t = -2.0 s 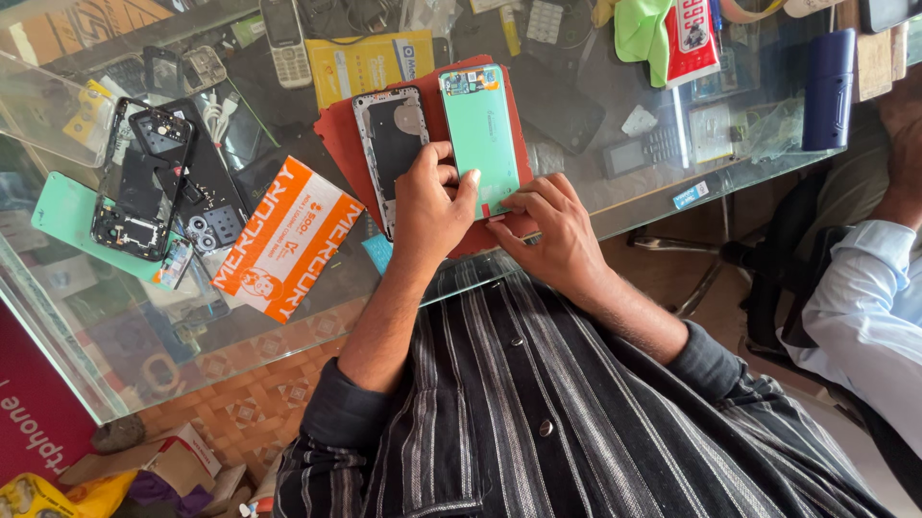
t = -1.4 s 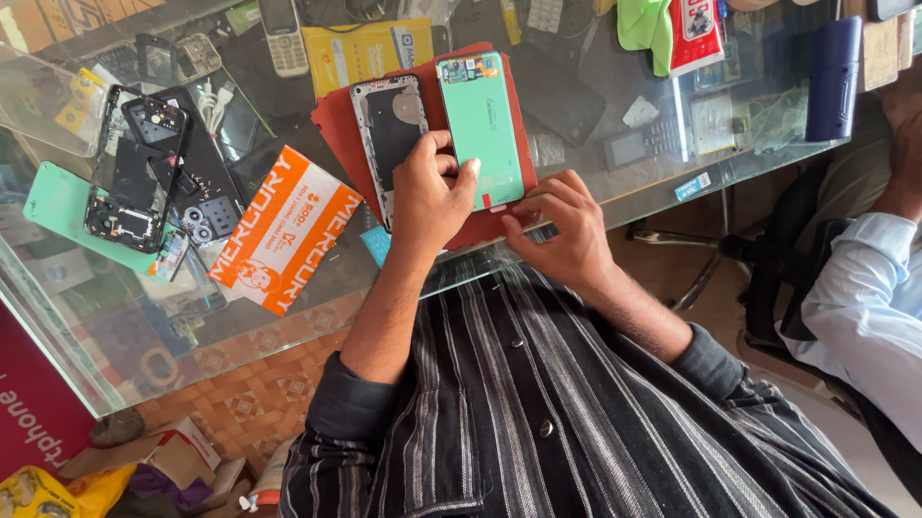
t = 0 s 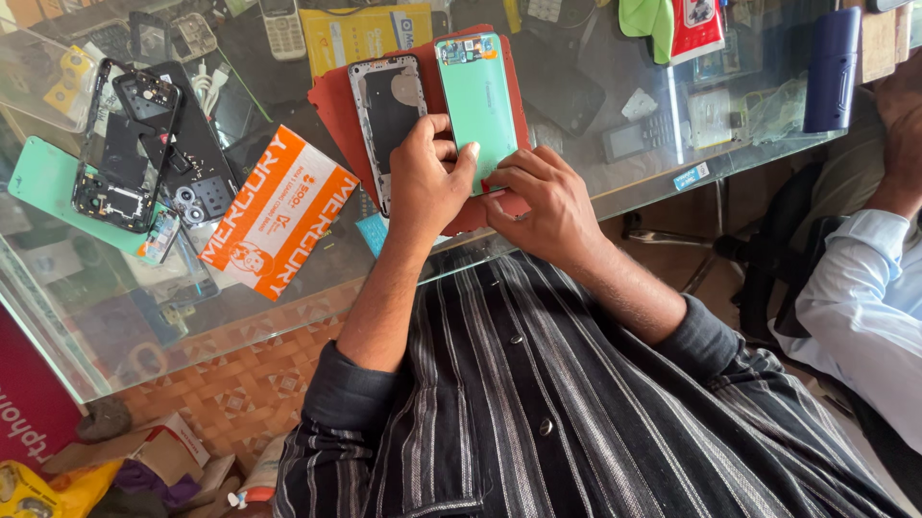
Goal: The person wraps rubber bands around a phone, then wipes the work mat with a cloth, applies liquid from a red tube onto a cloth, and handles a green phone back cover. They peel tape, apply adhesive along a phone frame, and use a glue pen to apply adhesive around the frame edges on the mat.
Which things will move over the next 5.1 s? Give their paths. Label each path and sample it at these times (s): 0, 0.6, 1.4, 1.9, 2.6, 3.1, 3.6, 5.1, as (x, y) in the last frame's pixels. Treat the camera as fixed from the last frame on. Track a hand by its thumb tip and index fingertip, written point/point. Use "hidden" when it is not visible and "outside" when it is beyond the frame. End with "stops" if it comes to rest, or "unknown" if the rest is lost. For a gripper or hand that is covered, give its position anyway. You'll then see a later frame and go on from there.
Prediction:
green-backed phone screen: (477, 109) (478, 110) (479, 108) (488, 118) (475, 89) stops
masking tape roll: hidden hidden hidden hidden outside (457, 186) (457, 177) (473, 170)
left hand: (478, 137)/(461, 118) (478, 137)/(460, 116) (473, 137)/(456, 118) (475, 156)/(458, 131) (488, 167)/(455, 144) (442, 207)/(429, 185) (472, 248)/(475, 234) (486, 220)/(487, 195)
right hand: (496, 204)/(493, 185) (487, 193)/(498, 181) (475, 209)/(478, 197) (673, 207)/(678, 201) (704, 27)/(718, 10) (490, 179)/(480, 181) (483, 153)/(454, 101) (479, 127)/(458, 104)

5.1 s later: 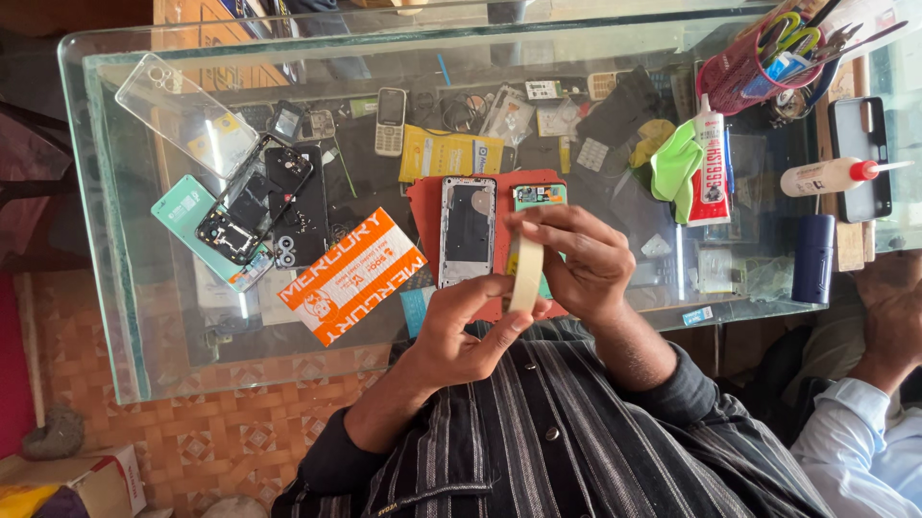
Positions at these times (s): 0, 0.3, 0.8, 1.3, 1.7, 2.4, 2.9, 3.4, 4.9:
masking tape roll: (524, 270) (481, 239) (471, 242) (474, 245) (475, 247) (473, 251) (477, 251) (485, 249) (475, 243)
left hand: (528, 312)/(533, 292) (506, 286)/(503, 270) (498, 284)/(505, 267) (499, 289)/(505, 275) (502, 288)/(510, 268) (499, 292)/(508, 275) (504, 293)/(512, 271) (507, 293)/(514, 277) (502, 267)/(502, 260)
right hand: (535, 238)/(526, 220) (520, 269)/(523, 251) (519, 264)/(526, 256) (517, 271)/(524, 262) (526, 266)/(517, 263) (530, 273)/(521, 271) (518, 280)/(528, 267) (525, 279)/(538, 265) (522, 263)/(526, 253)

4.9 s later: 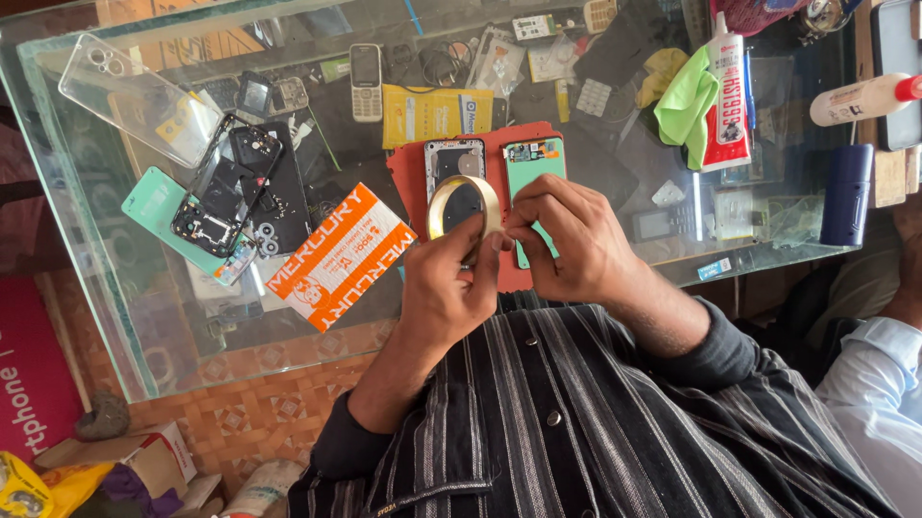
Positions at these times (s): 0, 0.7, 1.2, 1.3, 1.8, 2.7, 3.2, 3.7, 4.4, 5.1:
green-backed phone screen: (533, 173) (533, 173) (533, 173) (533, 173) (533, 173) (533, 173) (533, 173) (542, 198) (552, 220) (557, 267)
masking tape roll: (464, 216) (449, 229) (454, 232) (457, 234) (453, 229) (672, 170) (799, 67) (792, 85) stops
strip of masking tape: hidden (500, 247) (498, 247) (503, 247) (499, 260) hidden hidden (569, 119) (595, 120) (551, 208)
left hand: (497, 237)/(497, 229) (478, 242)/(478, 225) (479, 250)/(477, 242) (480, 249)/(476, 245) (474, 254)/(475, 238) (536, 235)/(502, 193) (521, 211)/(489, 169) (528, 226)/(500, 181) (532, 210)/(490, 151) (526, 191)/(542, 204)
right hand: (519, 231)/(521, 221) (523, 252)/(528, 241) (518, 246)/(528, 243) (521, 243)/(532, 241) (519, 260)/(529, 260) (692, 224)/(694, 217) (709, 111)/(772, 69) (526, 187)/(584, 124) (550, 183)/(599, 126) (601, 226)/(564, 209)

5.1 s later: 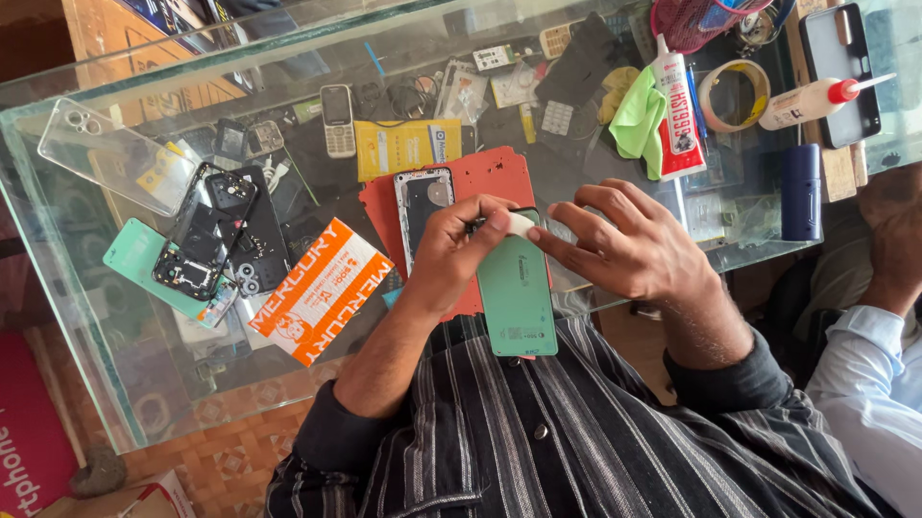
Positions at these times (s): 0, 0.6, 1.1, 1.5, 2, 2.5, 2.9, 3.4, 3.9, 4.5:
green-backed phone screen: (516, 285) (508, 303) (511, 309) (514, 307) (514, 305) (514, 306) (509, 306) (512, 305) stops
strip of masking tape: (520, 226) (522, 260) (522, 243) (524, 239) (524, 238) (527, 237) (515, 237) (517, 238) (524, 249) (516, 259)
left hand: (495, 212)/(512, 223) (515, 267)/(502, 261) (511, 258)/(509, 247) (501, 246)/(495, 240) (500, 246)/(497, 239) (497, 246)/(496, 241) (487, 245)/(491, 240) (497, 249)/(496, 238) (501, 257)/(500, 248) (492, 266)/(500, 246)
right hand: (569, 240)/(531, 227) (542, 258)/(539, 245) (545, 239)/(550, 232) (552, 238)/(553, 229) (555, 240)/(554, 227) (568, 240)/(553, 224) (553, 239)/(549, 229) (555, 238)/(551, 228) (563, 249)/(555, 236) (551, 264)/(542, 251)

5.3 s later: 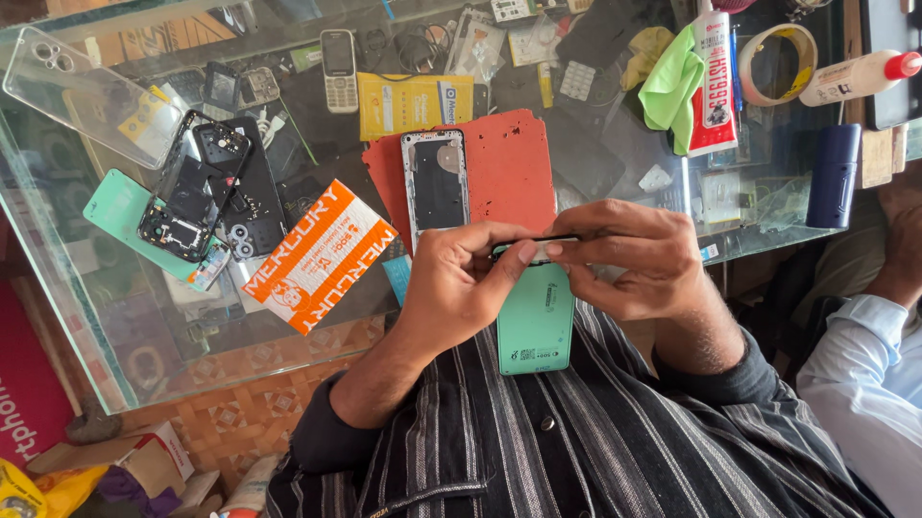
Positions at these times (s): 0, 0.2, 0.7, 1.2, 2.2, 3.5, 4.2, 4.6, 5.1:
green-backed phone screen: (534, 307) (536, 307) (539, 310) (538, 307) (552, 317) (479, 175) (336, 243) (323, 253) (323, 253)
strip of masking tape: (540, 252) (539, 254) (544, 261) (537, 268) (569, 263) (537, 231) (383, 282) (308, 307) (308, 307)
silver and black phone frame: (436, 191) (436, 191) (436, 191) (436, 191) (436, 191) (436, 191) (443, 196) (448, 190) (456, 200)
red work mat: (477, 197) (477, 197) (477, 197) (477, 197) (477, 197) (477, 197) (475, 184) (487, 190) (498, 193)
left hand: (529, 250)/(536, 244) (524, 260)/(535, 245) (519, 278)/(533, 250) (515, 286)/(531, 258) (537, 293)/(552, 252) (457, 255)/(444, 222) (326, 256)/(295, 233) (430, 214)/(398, 183) (475, 181)/(387, 129)
right hand: (570, 257)/(555, 245) (577, 269)/(558, 254) (532, 280)/(550, 239) (577, 251)/(554, 266) (536, 280)/(576, 256) (531, 229)/(538, 187) (446, 285)/(421, 254) (467, 281)/(457, 251) (679, 109)/(738, 64)

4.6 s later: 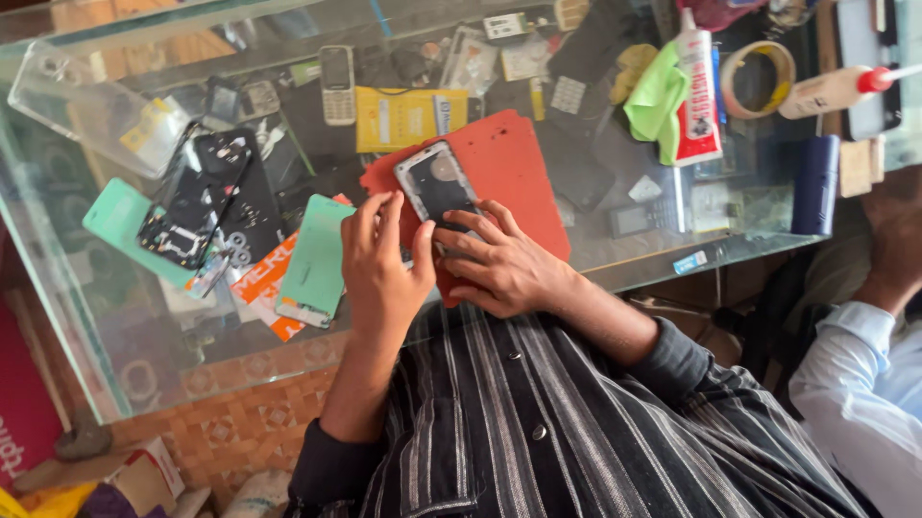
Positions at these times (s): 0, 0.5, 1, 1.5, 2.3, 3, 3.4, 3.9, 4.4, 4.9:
silver and black phone frame: (442, 199) (447, 209) (460, 211) (466, 211) (466, 211) (468, 212) (460, 217) stops
red and white glue tube: (697, 98) (694, 87) (694, 83) (574, 207) (534, 218) (566, 177) (551, 190) (521, 185) stops
small white glue cap: (686, 19) (686, 19) (650, 33) (484, 227) (403, 204) (346, 188) stops
left hand: (425, 223)/(394, 193) (469, 190)/(383, 140) (469, 187)/(413, 140) (482, 242)/(487, 208) (397, 195)/(404, 230) (471, 197)/(403, 166) (465, 174)/(436, 171) (451, 174)/(441, 174) stops
right hand: (461, 288)/(452, 259) (665, 121)/(720, 79) (683, 114)/(731, 94) (621, 199)/(610, 174) (580, 234)/(585, 207) (593, 192)/(596, 166) (551, 211)/(560, 164) (524, 207)/(531, 164) stops

